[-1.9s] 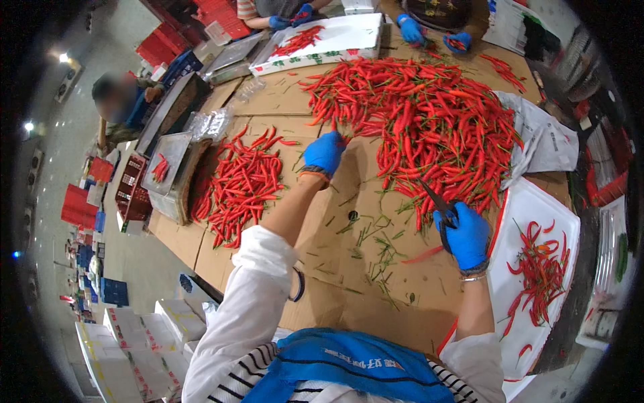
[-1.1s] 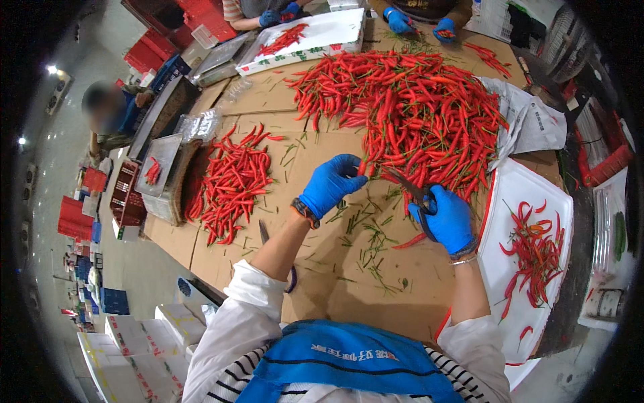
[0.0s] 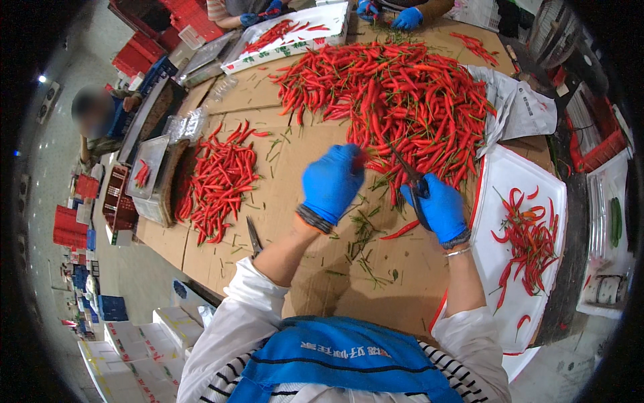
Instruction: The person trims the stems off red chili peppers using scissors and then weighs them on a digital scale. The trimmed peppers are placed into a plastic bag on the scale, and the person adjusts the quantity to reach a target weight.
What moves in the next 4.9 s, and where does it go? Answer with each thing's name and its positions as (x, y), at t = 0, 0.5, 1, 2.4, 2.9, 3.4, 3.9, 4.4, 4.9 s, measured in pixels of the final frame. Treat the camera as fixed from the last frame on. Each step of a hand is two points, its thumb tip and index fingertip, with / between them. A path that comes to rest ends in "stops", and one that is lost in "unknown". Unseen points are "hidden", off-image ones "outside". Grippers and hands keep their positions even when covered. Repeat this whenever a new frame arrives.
black-handled scissors: (416, 183) (431, 176) (421, 178) (414, 182) (416, 182) (426, 181) (433, 175) (428, 177) (417, 183)
small bunch of red chili peppers: (360, 158) (352, 150) (331, 162) (371, 147) (377, 151) (335, 143) (335, 148) (342, 158) (364, 155)
left hand: (359, 167)/(356, 154) (359, 157)/(352, 142) (333, 172)/(335, 161) (351, 139)/(363, 136) (358, 141)/(371, 138) (308, 140)/(319, 135) (326, 145)/(334, 142) (337, 159)/(344, 150) (365, 163)/(367, 154)
right hand: (404, 190)/(423, 189) (417, 179)/(434, 181) (408, 185)/(427, 185) (409, 189)/(428, 178) (408, 189)/(429, 178) (416, 185)/(432, 180) (423, 179)/(438, 177) (418, 181)/(434, 178) (403, 194)/(423, 181)

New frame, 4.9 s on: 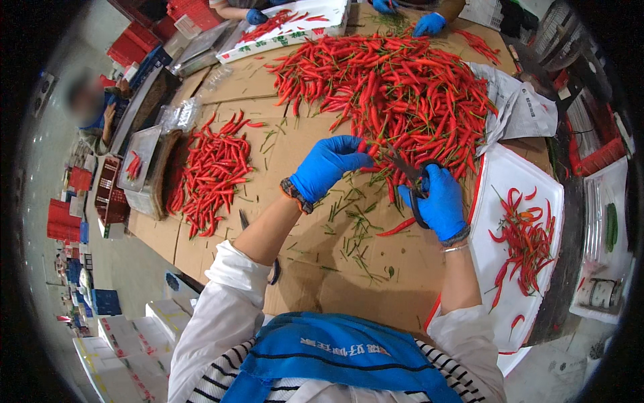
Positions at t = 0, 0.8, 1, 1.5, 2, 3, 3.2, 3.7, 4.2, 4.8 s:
black-handled scissors: (416, 179) (415, 182) (421, 175) (421, 175) (420, 177) (412, 184) (408, 184) (411, 181) (425, 171) (428, 170)
small bunch of red chili peppers: (363, 149) (363, 161) (278, 146) hidden hidden hidden hidden hidden hidden hidden
small bunch of red chili peppers: hidden hidden (362, 163) (364, 167) (348, 169) (355, 156) (362, 162) (354, 155) (251, 137) hidden
left hand: (364, 157)/(366, 148) (361, 167)/(361, 155) (287, 151)/(282, 147) (362, 173)/(359, 162) (344, 174)/(342, 162) (353, 165)/(351, 155) (358, 167)/(356, 157) (350, 134)/(362, 139) (266, 144)/(258, 140) (377, 168)/(377, 153)
right hand: (402, 190)/(422, 177) (403, 189)/(420, 185) (409, 182)/(426, 182) (410, 181)/(427, 181) (408, 183)/(425, 181) (402, 191)/(420, 184) (404, 191)/(418, 181) (409, 189)/(423, 173) (419, 177)/(432, 173) (421, 175)/(435, 172)

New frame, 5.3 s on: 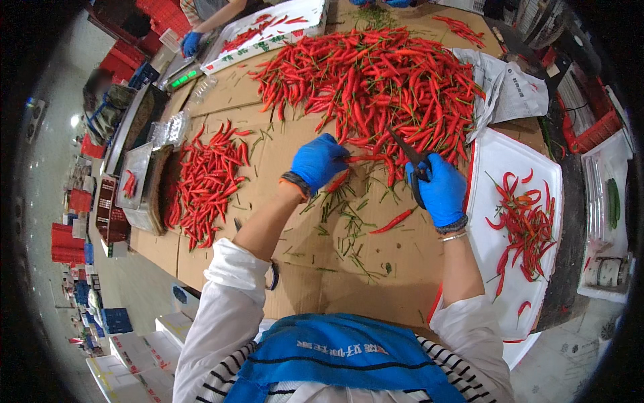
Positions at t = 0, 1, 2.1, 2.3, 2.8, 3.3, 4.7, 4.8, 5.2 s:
black-handled scissors: (417, 163) (405, 170) (406, 173) (405, 171) (413, 165) (435, 161) (413, 168) (412, 168) (404, 170)
small bunch of red chili peppers: (342, 171) (368, 150) (343, 145) (347, 138) (380, 127) hidden hidden hidden hidden
left hand: (345, 164)/(345, 156) (376, 161)/(380, 147) (328, 131)/(341, 131) (332, 127)/(344, 127) (363, 119)/(371, 121) (264, 144)/(270, 136) (359, 143)/(355, 143) (346, 133)/(345, 138) (338, 129)/(340, 138)
right hand: (409, 169)/(422, 164) (406, 178)/(415, 167) (405, 182)/(417, 166) (403, 181)/(417, 164) (401, 174)/(418, 163) (420, 158)/(432, 165) (402, 176)/(420, 170) stops

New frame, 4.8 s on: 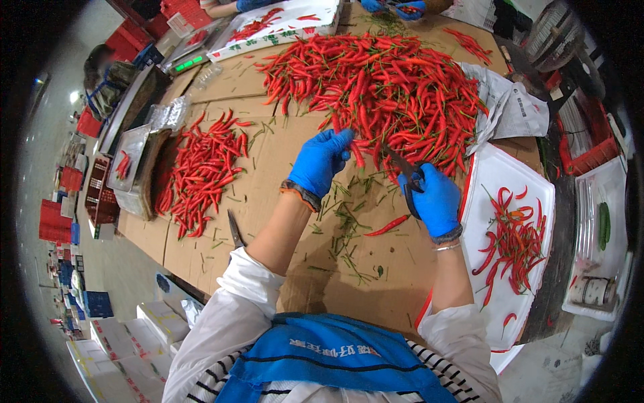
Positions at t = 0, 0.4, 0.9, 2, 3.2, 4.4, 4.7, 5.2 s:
black-handled scissors: (411, 174) (403, 176) (426, 167) (429, 166) (404, 178) (404, 177) (413, 173) (415, 172)
small bunch of red chili peppers: hidden hidden hidden (373, 145) (362, 148) (353, 150) (301, 145) hidden
left hand: (350, 134)/(347, 139) (342, 129)/(342, 138) (345, 183)/(347, 173) (377, 152)/(367, 148) (368, 160)/(357, 151) (360, 162)/(350, 154) (303, 156)/(295, 152) (338, 125)/(333, 121)
right hand: (401, 182)/(419, 175) (400, 184)/(417, 172) (416, 168)/(429, 169) (415, 169)/(429, 168) (397, 184)/(412, 179) (390, 189)/(410, 181) (400, 180)/(417, 181) (404, 179)/(421, 181)

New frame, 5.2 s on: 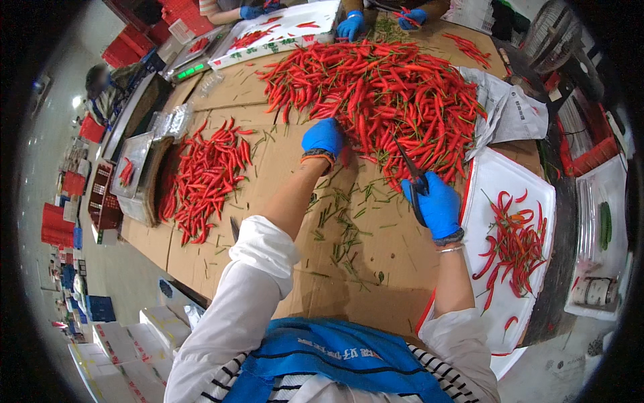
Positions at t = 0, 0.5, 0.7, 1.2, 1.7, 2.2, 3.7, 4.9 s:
black-handled scissors: (416, 178) (412, 180) (410, 179) (401, 187) (403, 184) (407, 180) (418, 176) (402, 187)
small bunch of red chili peppers: (342, 147) (345, 156) (338, 153) (359, 163) (346, 149) (287, 158) hidden hidden
small bunch of red chili peppers: hidden hidden hidden hidden hidden hidden (356, 129) (355, 163)
left hand: (340, 132)/(335, 128) (344, 156)/(330, 153) (340, 158)/(327, 155) (362, 171)/(359, 171) (340, 132)/(341, 140) (295, 159)/(285, 160) (364, 133)/(348, 123) (364, 171)/(357, 170)
right hand: (405, 185)/(422, 187) (402, 186)/(419, 187) (402, 186)/(418, 186) (391, 197)/(411, 185) (397, 192)/(414, 180) (401, 187)/(417, 184) (411, 182)/(426, 183) (390, 198)/(409, 190)

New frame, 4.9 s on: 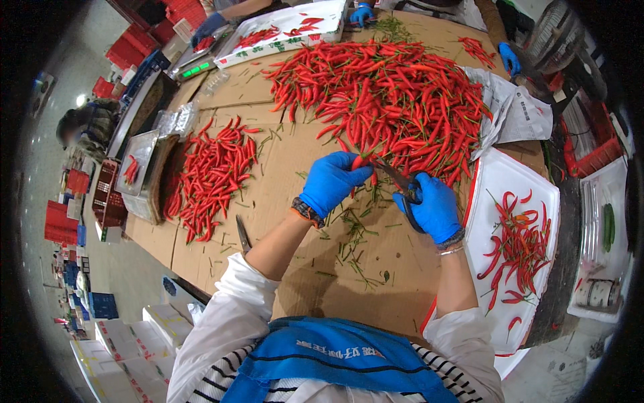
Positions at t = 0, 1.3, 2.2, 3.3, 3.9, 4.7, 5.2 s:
black-handled scissors: (408, 186) (412, 181) (425, 177) (413, 183) (412, 184) (415, 181) (417, 181)
small bunch of red chili peppers: hidden hidden hidden (370, 155) (372, 154) (255, 173) hidden
left hand: (370, 170)/(362, 169) (358, 142)/(365, 141) (325, 155)/(327, 150) (370, 164)/(366, 158) (373, 164)/(362, 153) (282, 168)/(270, 161) (358, 134)/(342, 120)
right hand: (396, 198)/(415, 189) (404, 190)/(419, 187) (413, 179)/(429, 183) (404, 191)/(420, 185) (403, 191)/(419, 185) (407, 187)/(421, 186) (408, 186)/(422, 182)

